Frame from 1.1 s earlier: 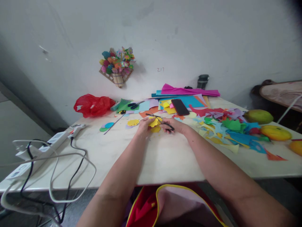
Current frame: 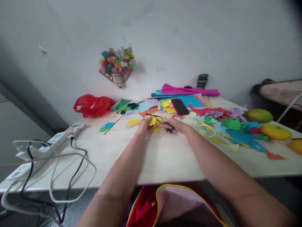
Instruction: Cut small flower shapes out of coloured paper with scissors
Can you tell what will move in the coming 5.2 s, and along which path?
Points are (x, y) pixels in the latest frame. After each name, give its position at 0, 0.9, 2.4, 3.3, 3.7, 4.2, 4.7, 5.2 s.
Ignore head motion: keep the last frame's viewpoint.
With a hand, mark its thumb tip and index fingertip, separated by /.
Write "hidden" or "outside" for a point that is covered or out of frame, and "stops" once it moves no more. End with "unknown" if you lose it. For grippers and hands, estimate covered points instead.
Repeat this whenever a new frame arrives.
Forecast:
left hand: (153, 116)/(153, 119) (156, 116)/(156, 119) (163, 122)/(159, 124) (160, 118)/(158, 119) (157, 116)/(153, 119) stops
right hand: (158, 128)/(164, 129) (157, 126)/(160, 126) (162, 122)/(161, 117) (161, 122)/(162, 118) (159, 125)/(161, 123) stops

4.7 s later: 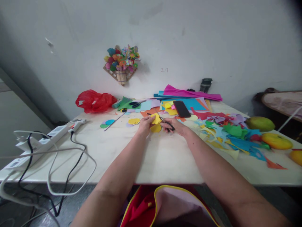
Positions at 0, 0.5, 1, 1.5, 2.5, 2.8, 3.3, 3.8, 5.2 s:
left hand: (156, 116)/(153, 120) (157, 115)/(153, 119) (157, 114)/(153, 119) (157, 115)/(153, 119) (156, 114)/(152, 118) (155, 114)/(152, 117) (155, 115)/(152, 118) (156, 115)/(153, 118) (161, 120)/(158, 122)
right hand: (159, 125)/(161, 125) (158, 125)/(162, 126) (158, 123)/(161, 125) (158, 123)/(160, 125) (156, 124)/(160, 124) (157, 124)/(160, 123) (157, 124)/(160, 124) (157, 124)/(161, 124) (161, 121)/(164, 117)

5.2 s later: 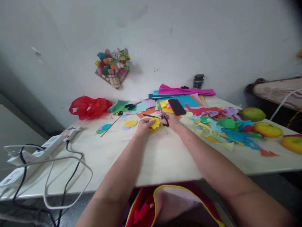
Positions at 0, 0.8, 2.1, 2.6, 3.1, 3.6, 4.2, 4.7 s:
black-handled scissors: (163, 116) (163, 117) (163, 123) stops
yellow paper flower cutout: (155, 123) (152, 120) (151, 120) stops
right hand: (158, 121)/(160, 117) (158, 121)/(159, 119) (160, 129)/(161, 127) stops

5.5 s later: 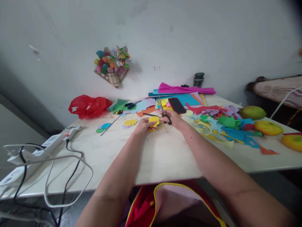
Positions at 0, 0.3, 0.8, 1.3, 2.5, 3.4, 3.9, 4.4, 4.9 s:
black-handled scissors: (164, 114) (163, 115) (160, 117) (159, 120) stops
yellow paper flower cutout: (154, 122) (155, 122) (149, 117) (148, 116) (147, 116) (149, 117) stops
left hand: (158, 122)/(156, 122) (158, 123)/(157, 123) (153, 118)/(152, 117) (150, 116)/(150, 115) (150, 117)/(149, 116) (152, 117)/(151, 117) stops
right hand: (159, 120)/(160, 114) (159, 121)/(160, 116) (156, 124)/(158, 121) (154, 122)/(158, 125) (154, 123)/(159, 124) (155, 123)/(158, 124) stops

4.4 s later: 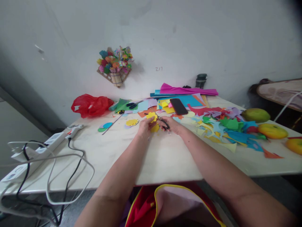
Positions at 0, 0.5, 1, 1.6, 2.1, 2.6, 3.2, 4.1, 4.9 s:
black-handled scissors: (161, 120) (161, 121) (165, 115) (165, 114) (164, 117) (162, 117) (162, 120) stops
yellow paper flower cutout: (152, 117) (152, 117) (154, 120) (157, 122) (155, 119) (151, 116) (149, 116) (151, 116) (153, 117)
left hand: (154, 117)/(153, 117) (154, 117)/(153, 117) (157, 120)/(156, 119) (161, 123)/(159, 123) (157, 121)/(157, 120) (154, 117)/(153, 118) (152, 116)/(149, 118) (153, 118)/(153, 117) (155, 119)/(154, 118)
right hand: (155, 123)/(159, 124) (154, 123)/(158, 123) (159, 120)/(162, 116) (160, 119)/(162, 115) (158, 121)/(161, 117) (158, 121)/(161, 119) (158, 122)/(161, 125) (156, 123)/(159, 124) (156, 122)/(159, 124)

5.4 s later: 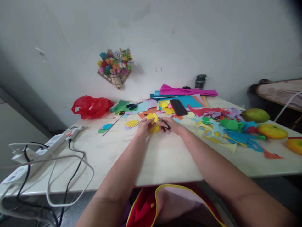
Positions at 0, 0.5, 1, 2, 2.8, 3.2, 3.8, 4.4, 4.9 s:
right hand: (156, 123)/(159, 125) (155, 123)/(158, 125) (154, 122)/(159, 124) (153, 123)/(157, 124) (156, 123)/(159, 122) (156, 123)/(159, 124) (155, 123)/(159, 124) (156, 122)/(159, 123) (157, 123)/(160, 119)

